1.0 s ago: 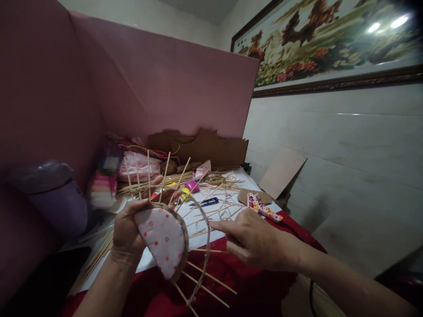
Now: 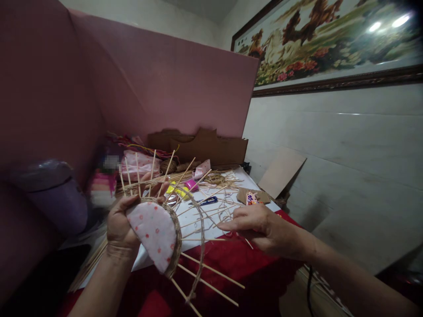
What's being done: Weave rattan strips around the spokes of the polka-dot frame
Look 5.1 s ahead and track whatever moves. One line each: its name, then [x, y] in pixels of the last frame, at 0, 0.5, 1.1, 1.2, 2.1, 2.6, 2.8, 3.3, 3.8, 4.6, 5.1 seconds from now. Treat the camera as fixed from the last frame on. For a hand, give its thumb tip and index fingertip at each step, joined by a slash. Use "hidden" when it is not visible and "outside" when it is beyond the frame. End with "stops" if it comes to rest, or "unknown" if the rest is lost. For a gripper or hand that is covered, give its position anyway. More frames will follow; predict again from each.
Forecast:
polka-dot semicircle frame with spokes: [167, 228] [165, 227] [165, 224] [166, 224] [168, 221] [168, 220] [167, 218] [160, 214] [159, 214] [155, 207] [154, 189]
thin rattan strip: [221, 225] [215, 233] [213, 230] [213, 230] [213, 228] [214, 231] [217, 234] [224, 238] [215, 243] [214, 235] [213, 225]
left hand: [140, 199]/[150, 175] [140, 198]/[150, 174] [139, 197]/[145, 176] [139, 197]/[146, 175] [141, 198]/[149, 175] [140, 198]/[145, 177] [137, 198]/[141, 175] [132, 193]/[134, 176] [132, 195]/[136, 177] [114, 193]/[123, 177] [169, 199]/[175, 186]
right hand: [240, 230]/[219, 231] [220, 243]/[207, 238] [217, 243]/[202, 234] [218, 243]/[204, 235] [222, 232]/[211, 235] [220, 235]/[214, 238] [219, 245]/[214, 247] [244, 255]/[227, 247] [219, 260]/[203, 258] [197, 237]/[188, 236] [189, 229]/[181, 235]

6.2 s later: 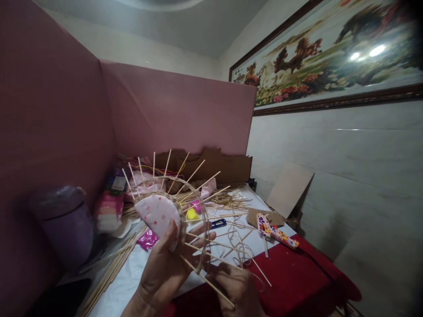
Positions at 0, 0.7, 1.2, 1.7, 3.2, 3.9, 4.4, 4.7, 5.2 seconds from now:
thin rattan strip: [237, 254] [235, 252] [235, 252] [235, 252] [224, 251] [222, 255] [224, 261] [225, 260] [226, 254]
left hand: [180, 221]/[195, 220] [181, 222]/[199, 231] [187, 225]/[207, 235] [182, 223]/[204, 234] [172, 219]/[192, 221] [173, 219]/[194, 224] [174, 219]/[194, 225] [176, 219]/[195, 220] [175, 220]/[196, 228]
right hand: [213, 278]/[202, 282] [254, 311]/[234, 305] [228, 230]/[220, 230] [239, 229]/[228, 221] [211, 273]/[213, 286] [221, 268]/[220, 272] [209, 279]/[209, 286] [207, 286]/[205, 289] [213, 276]/[214, 288]

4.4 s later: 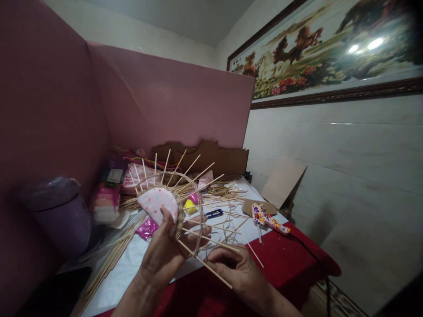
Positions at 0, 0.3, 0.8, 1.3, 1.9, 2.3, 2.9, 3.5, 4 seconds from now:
thin rattan strip: [221, 246] [222, 245] [223, 240] [222, 247] [220, 257] [221, 253] [223, 247] [223, 244] [223, 242]
right hand: [207, 263]/[207, 269] [205, 269]/[203, 272] [210, 260]/[211, 271] [224, 255]/[225, 266] [213, 280]/[200, 272] [217, 272]/[206, 268] [217, 276]/[203, 257] [219, 270]/[208, 268] [218, 264]/[211, 269]

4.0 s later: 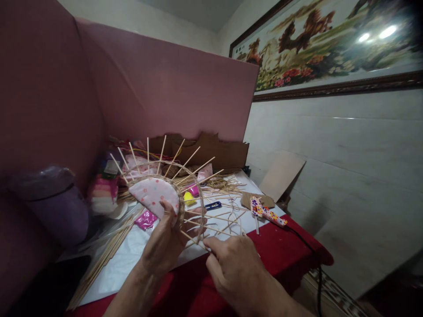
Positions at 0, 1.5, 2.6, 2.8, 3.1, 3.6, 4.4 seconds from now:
polka-dot semicircle frame with spokes: [166, 191] [158, 192] [162, 197] [165, 199] [166, 199] [161, 196] [172, 197]
thin rattan strip: [221, 233] [219, 249] [211, 236] [211, 230] [212, 223] [225, 231] [222, 225]
left hand: [171, 202]/[195, 207] [165, 200]/[188, 204] [170, 200]/[182, 196] [188, 214]/[191, 204] [192, 213]/[195, 208] [191, 213]/[200, 211] [196, 217]/[203, 213]
right hand: [216, 254]/[209, 258] [202, 263]/[194, 261] [207, 234]/[207, 245] [210, 224]/[210, 232] [209, 218]/[209, 223] [229, 234]/[228, 240] [222, 217]/[222, 222]

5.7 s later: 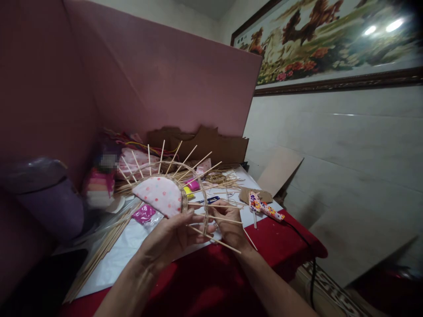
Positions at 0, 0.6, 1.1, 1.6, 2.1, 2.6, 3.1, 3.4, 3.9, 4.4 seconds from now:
polka-dot semicircle frame with spokes: [169, 191] [176, 191] [178, 190] [179, 191] [184, 190] [186, 192] [189, 191] [188, 193] stops
thin rattan strip: [213, 213] [213, 215] [219, 219] [224, 218] [222, 209] [223, 212] [229, 215] [233, 220] [227, 219] [224, 220]
left hand: [196, 213]/[204, 214] [202, 218]/[207, 212] [197, 222]/[201, 216] [198, 225]/[202, 214] [197, 230]/[207, 222] [198, 232]/[208, 223] [200, 230]/[208, 220] [195, 231]/[204, 220] [195, 235]/[207, 224] [197, 235]/[208, 222]
right hand: [205, 206]/[208, 212] [210, 208]/[210, 214] [222, 216]/[220, 219] [231, 214]/[229, 212] [225, 205]/[224, 205] [225, 203]/[226, 205] [229, 207]/[232, 214] [230, 215]/[233, 222] [222, 207]/[226, 215] [219, 212]/[224, 217]

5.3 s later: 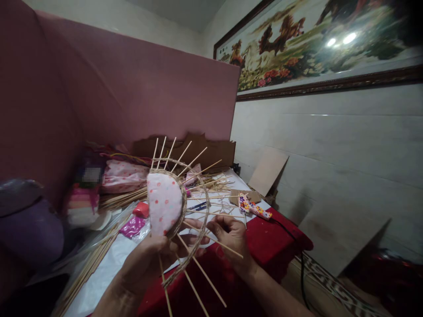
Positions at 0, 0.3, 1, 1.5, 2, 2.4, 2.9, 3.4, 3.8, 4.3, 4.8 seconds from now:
polka-dot semicircle frame with spokes: [176, 202] [176, 201] [179, 202] [187, 202] stops
thin rattan strip: [211, 225] [213, 224] [227, 218] [235, 213] [226, 212] [224, 209] [224, 204] [230, 205] [230, 204] [229, 205] [235, 209]
left hand: [177, 250]/[193, 225] [173, 249]/[189, 224] [171, 251]/[193, 226] [183, 256]/[202, 237] [185, 257]/[204, 234] [187, 250]/[202, 223] [186, 254]/[202, 224] [187, 252]/[202, 225] [189, 250]/[202, 225] [187, 251]/[200, 227] [184, 260]/[202, 229]
right hand: [206, 223]/[209, 231] [211, 217]/[213, 224] [234, 221]/[233, 223] [244, 215]/[242, 212] [229, 210]/[231, 209] [225, 206]/[228, 207] [223, 202]/[225, 202] [235, 199]/[234, 201] [234, 199]/[233, 201] [231, 199]/[233, 202] [237, 205]/[239, 212]

